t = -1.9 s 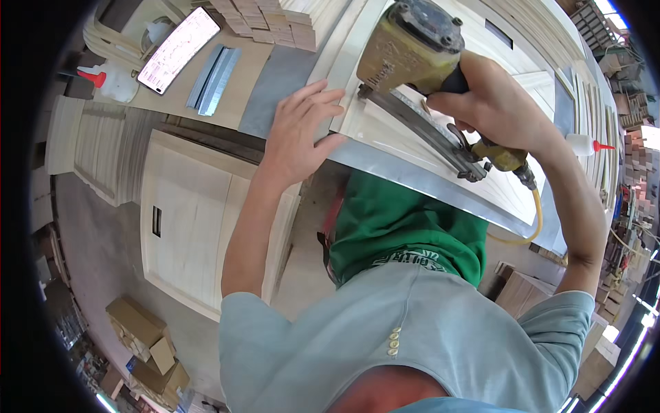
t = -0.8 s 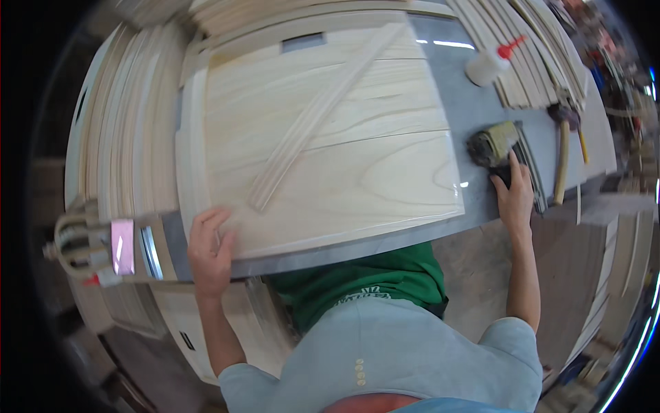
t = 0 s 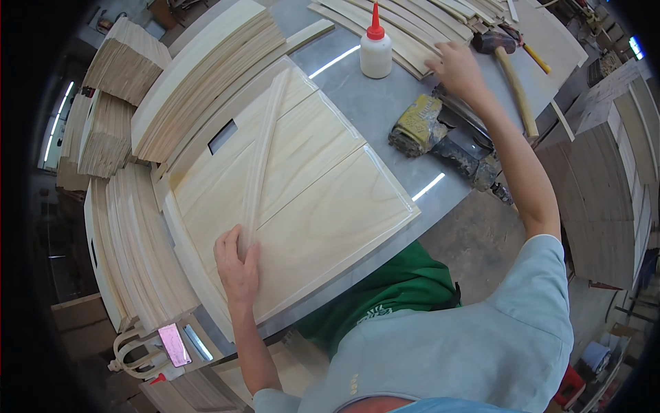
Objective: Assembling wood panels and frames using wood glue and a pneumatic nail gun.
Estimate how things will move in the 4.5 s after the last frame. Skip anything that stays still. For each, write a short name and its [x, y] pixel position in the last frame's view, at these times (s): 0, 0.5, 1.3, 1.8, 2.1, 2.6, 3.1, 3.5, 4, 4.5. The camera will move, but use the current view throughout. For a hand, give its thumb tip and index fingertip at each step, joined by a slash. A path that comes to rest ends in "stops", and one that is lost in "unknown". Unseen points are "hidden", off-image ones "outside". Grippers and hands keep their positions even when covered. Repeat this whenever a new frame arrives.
pale wooden trim strip: hidden hidden [247, 215] [259, 209] [247, 194] [224, 112] [227, 103] [225, 103] [227, 102] [231, 99]
pale wooden trim strip: hidden hidden [256, 215] [269, 211] [264, 214] stops
left hand: [250, 247]/[235, 229] [245, 275]/[228, 259] [227, 256]/[209, 238] [214, 259]/[205, 242] [200, 254]/[190, 237] [192, 156]/[188, 147] [195, 143]/[193, 136] [192, 144]/[192, 138] [206, 127]/[206, 122] [226, 114]/[225, 109]
right hand: [430, 57]/[437, 49] [418, 54]/[428, 52] [319, 172]/[321, 166] [323, 164]/[314, 153] [315, 141]/[314, 136] [306, 44]/[307, 44] [300, 37]/[304, 37] [292, 42]/[295, 39] [288, 52]/[293, 46] [292, 57]/[291, 59]

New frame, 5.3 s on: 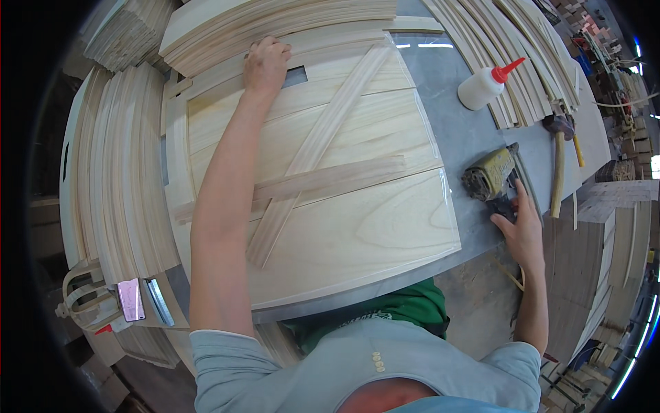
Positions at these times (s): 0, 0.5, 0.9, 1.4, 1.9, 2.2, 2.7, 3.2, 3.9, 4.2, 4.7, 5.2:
olive-yellow pneumatic nail gun: [499, 188] [515, 122] [424, 29] [430, 21] [245, 50] [221, 65] [258, 53] [353, 33] [514, 169] [499, 178] [498, 188] [498, 188]
pale wooden trim strip: [296, 49] [297, 48] [295, 51] [294, 51] [259, 59] [252, 69] [258, 60] [273, 59] hidden hidden hidden hidden
pale wooden trim strip: [294, 185] [294, 185] [294, 185] [294, 185] [294, 185] [294, 185] [294, 185] [294, 185] [285, 171] [279, 167] [369, 235] [362, 232]
left hand: [287, 52]/[286, 49] [289, 52]/[288, 47] [290, 56]/[289, 52] [288, 59]/[289, 51] [199, 109]/[198, 92] [199, 106]/[198, 89] [195, 109]/[196, 90] [193, 107]/[195, 91] [225, 195]/[223, 173] [222, 199]/[218, 178] [320, 297]/[316, 285] [309, 291]/[297, 278]
right hand: [503, 213]/[516, 184] [511, 129]/[514, 127] [404, 11]/[413, 17] [421, 7]/[431, 13] [216, 44]/[234, 43] [193, 65]/[203, 64] [227, 44]/[235, 45] [328, 22]/[345, 23] [515, 186]/[524, 166] [498, 194]/[512, 172] [499, 222]/[493, 200] [484, 218]/[479, 206]

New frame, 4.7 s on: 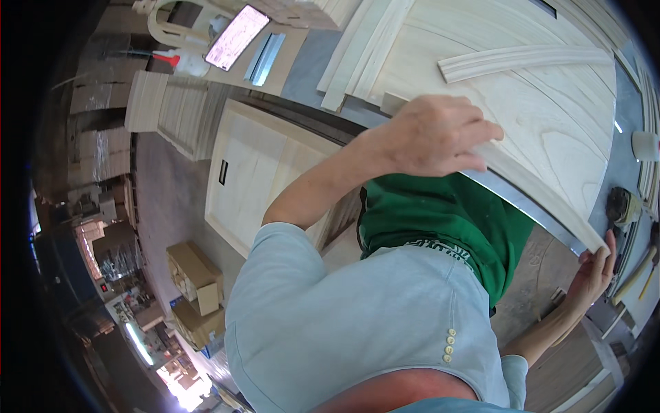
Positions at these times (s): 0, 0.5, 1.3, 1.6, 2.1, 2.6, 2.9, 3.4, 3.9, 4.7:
olive-yellow pneumatic nail gun: [622, 217] [622, 217] [622, 217] [622, 217] [622, 217] [622, 233] [623, 283] [598, 281] [608, 291] [624, 224]
pale wooden trim strip: [510, 168] [504, 161] [495, 158] [492, 161] [503, 162] [503, 160] [499, 161] [494, 152] [489, 143] [443, 128]
left hand: [477, 157]/[488, 140] [457, 150]/[468, 124] [434, 136]/[451, 115] [534, 212]/[562, 198] [550, 212]/[568, 203] stops
right hand: [604, 251]/[608, 232] [598, 238]/[599, 226] [588, 228]/[586, 221] [585, 234]/[586, 227] [637, 259]/[636, 240] [615, 240]/[627, 225] [619, 285]/[615, 291] [589, 285]/[590, 291] [607, 299]/[609, 294] [629, 252]/[629, 209]

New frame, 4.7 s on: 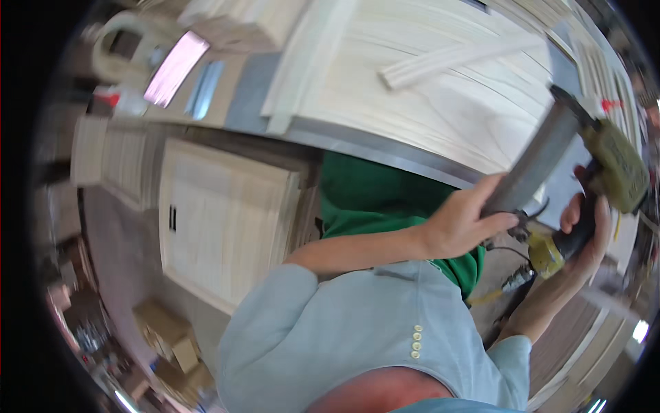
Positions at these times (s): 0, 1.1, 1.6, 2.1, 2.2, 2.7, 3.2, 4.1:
olive-yellow pneumatic nail gun: [583, 181] [501, 118] [498, 119] [495, 124] [492, 125] [487, 125] [494, 127] [505, 129]
silvery-blue strip of nails: hidden hidden hidden hidden hidden [215, 75] [210, 69] [446, 95]
left hand: [509, 223]/[512, 181] [203, 88]/[201, 83] [213, 98]/[212, 94] [218, 95]/[217, 93] [218, 96]/[216, 95] [209, 93]/[211, 87] [198, 88]/[195, 77] [443, 102]/[439, 87]
right hand: [594, 202]/[583, 167] [515, 149]/[504, 136] [509, 151]/[498, 137] [501, 154]/[492, 140] [500, 155]/[491, 141] [496, 155]/[485, 138] [497, 159]/[487, 144] [501, 159]/[495, 150]

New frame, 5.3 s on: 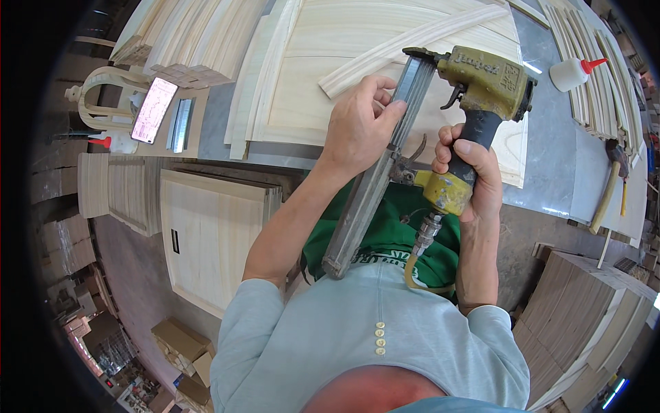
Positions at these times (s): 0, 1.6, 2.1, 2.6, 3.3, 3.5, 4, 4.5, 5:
olive-yellow pneumatic nail gun: [459, 114] [570, 132] [602, 156] [548, 23] outside outside outside outside outside
left hand: [401, 110]/[391, 89] [517, 259]/[539, 264] unknown
right hand: [462, 143]/[455, 136] [555, 181]/[552, 158] [600, 180]/[599, 168] [556, 33]/[564, 41] outside outside outside outside outside

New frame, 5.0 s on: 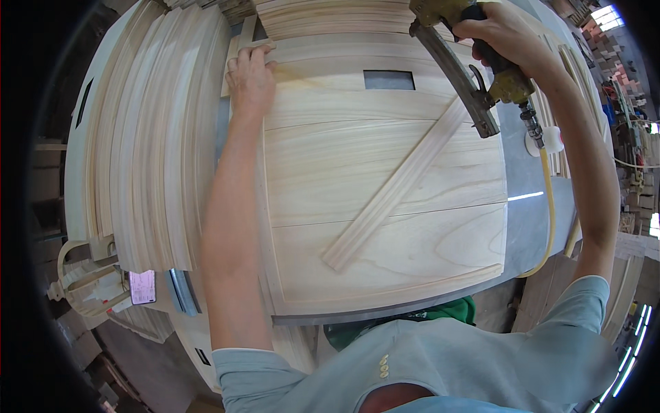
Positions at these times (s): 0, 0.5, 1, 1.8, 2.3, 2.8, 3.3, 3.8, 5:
olive-yellow pneumatic nail gun: [472, 46] [478, 61] [578, 186] [535, 305] [528, 298] [530, 300] [528, 296] [495, 288] [429, 319]
pale wooden trim strip: [392, 296] [392, 296] [392, 296] [410, 276] [390, 282] [411, 272] [405, 268] [368, 269] [367, 262]
left hand: [271, 63]/[267, 49] [270, 65]/[266, 51] [265, 63]/[261, 47] [460, 277]/[474, 266] [437, 283]/[451, 273] [471, 273]/[477, 271] [470, 269]/[476, 266] [297, 293]/[292, 277] [286, 290]/[283, 278]
right hand: [454, 31]/[461, 36] [464, 44]/[471, 51] [585, 185]/[581, 178] [531, 315]/[535, 306] [528, 312]/[534, 304] [525, 312]/[529, 303] [524, 309]/[529, 300] [499, 301]/[506, 287] [435, 333]/[440, 315]

